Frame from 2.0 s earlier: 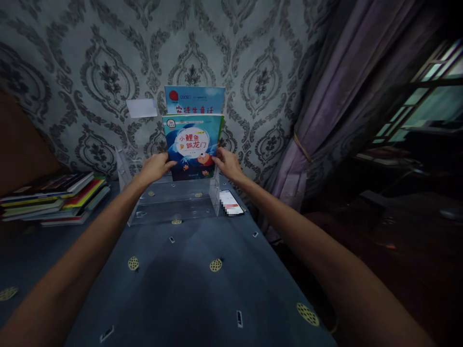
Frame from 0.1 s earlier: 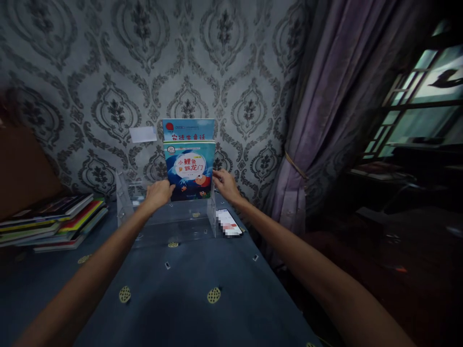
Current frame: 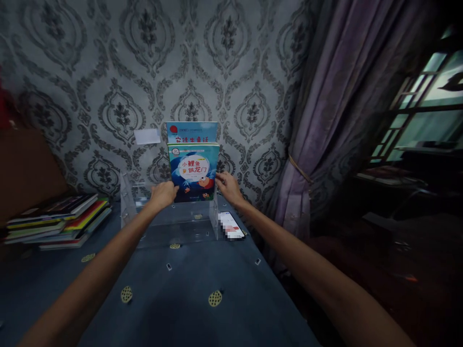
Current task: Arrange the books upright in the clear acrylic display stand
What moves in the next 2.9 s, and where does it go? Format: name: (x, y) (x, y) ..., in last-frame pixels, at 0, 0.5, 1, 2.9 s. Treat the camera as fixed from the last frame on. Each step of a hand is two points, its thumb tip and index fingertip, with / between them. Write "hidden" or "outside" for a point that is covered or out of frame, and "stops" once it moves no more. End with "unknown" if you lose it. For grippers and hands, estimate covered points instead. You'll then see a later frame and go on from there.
left hand: (176, 187)/(172, 191) (176, 179)/(171, 175) (173, 179)/(173, 177) (168, 193)/(174, 188)
right hand: (215, 179)/(209, 178) (210, 174)/(211, 162) (209, 181)/(207, 167) (214, 193)/(212, 183)

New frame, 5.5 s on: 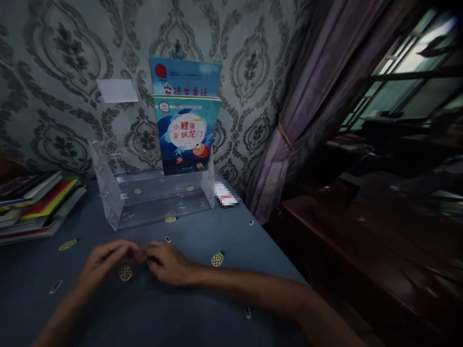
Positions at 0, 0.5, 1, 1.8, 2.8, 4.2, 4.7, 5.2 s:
dark military book with tank cover: (22, 187) (22, 187) (22, 187) (22, 187) hidden (11, 192) (19, 188) (27, 186)
right hand: (146, 263)/(139, 267) (144, 270)/(134, 274) (143, 272)/(133, 277) (148, 267)/(138, 280) (150, 271)/(137, 279) (148, 267)/(137, 279) stops

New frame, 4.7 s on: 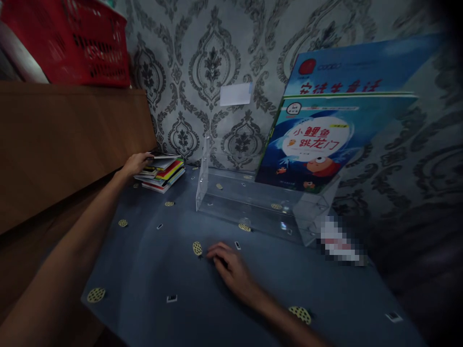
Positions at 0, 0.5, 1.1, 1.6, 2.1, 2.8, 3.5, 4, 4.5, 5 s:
dark military book with tank cover: (156, 158) (158, 158) (158, 158) (157, 159) (154, 166) (149, 178) (169, 217) (189, 254) (204, 268) (239, 282)
right hand: (215, 257)/(205, 262) (216, 258)/(206, 262) (215, 258)/(206, 262) (215, 259)/(205, 261) (216, 258)/(205, 260) (215, 261)/(204, 262) (216, 263)/(204, 263) (220, 262)/(209, 248) (226, 272)/(219, 255) (258, 260)/(251, 249)

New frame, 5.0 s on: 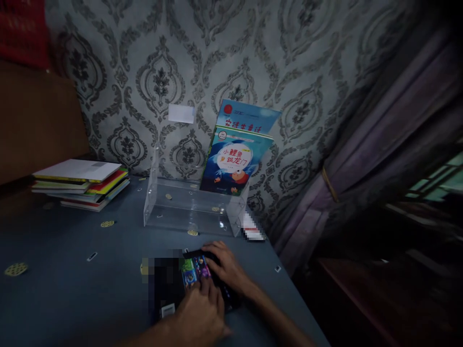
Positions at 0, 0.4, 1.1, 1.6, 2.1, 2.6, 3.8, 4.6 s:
left hand: (230, 330)/(217, 289) (193, 282)/(195, 264) (164, 261)/(170, 252) (163, 260)/(169, 252) (192, 298)/(199, 283) (190, 336)/(201, 287) (157, 282)/(173, 270) (171, 295)/(170, 270)
right hand: (204, 259)/(198, 250) (208, 259)/(198, 249) (190, 274)/(185, 258) (198, 280)/(201, 252) (201, 281)/(203, 254) (206, 285)/(205, 259) unknown

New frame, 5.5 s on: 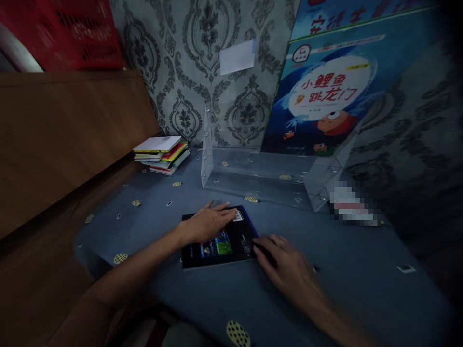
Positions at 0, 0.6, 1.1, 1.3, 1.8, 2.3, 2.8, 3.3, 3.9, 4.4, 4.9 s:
dark military book with tank cover: (218, 237) (214, 226) (215, 226) (216, 226) (219, 228) (219, 229) (218, 228) (220, 230) (218, 230) (218, 234) (222, 237)
left hand: (221, 222)/(238, 217) (235, 268)/(242, 234) (238, 252)/(241, 243) (239, 248)/(240, 240) (246, 248)/(245, 243) (246, 247)/(244, 243) (243, 247)/(244, 242) (245, 251)/(246, 247) (229, 242)/(230, 235) (199, 226)/(199, 220) (221, 284)/(230, 259)
right hand: (256, 246)/(249, 241) (258, 242)/(245, 235) (260, 241)/(248, 233) (261, 242)/(249, 234) (265, 239)/(253, 232) (266, 239)/(254, 233) (266, 240)/(253, 234) (269, 239)/(256, 229) (254, 255)/(249, 256) (262, 239)/(250, 238) (261, 229)/(249, 222)

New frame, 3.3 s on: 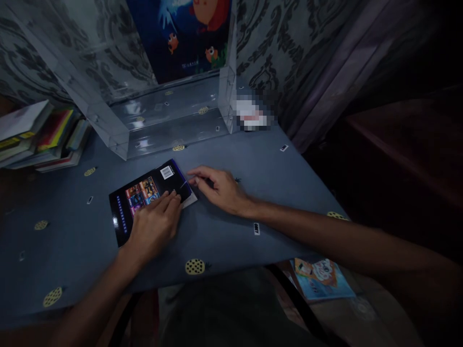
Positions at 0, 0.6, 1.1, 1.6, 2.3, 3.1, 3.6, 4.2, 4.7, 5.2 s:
dark military book with tank cover: (148, 200) (150, 199) (157, 201) (161, 202) (159, 202) (158, 208) (157, 206) (162, 205) (167, 205) (167, 163)
left hand: (180, 203)/(182, 198) (166, 202)/(168, 195) (131, 206)/(133, 200) (173, 241)/(174, 216) (161, 238)/(172, 230) (163, 245)/(173, 233) (158, 227)/(160, 213) (131, 202)/(130, 187) (139, 199)/(145, 188) (142, 164)/(152, 166)
right hand: (197, 180)/(184, 177) (189, 201)/(188, 203) (195, 182)/(188, 186) (193, 173)/(183, 172) (185, 211)/(171, 217) (183, 232)/(172, 237) (179, 237)/(174, 239) (182, 207)/(173, 195) (180, 205)/(173, 194) (190, 171)/(188, 170)

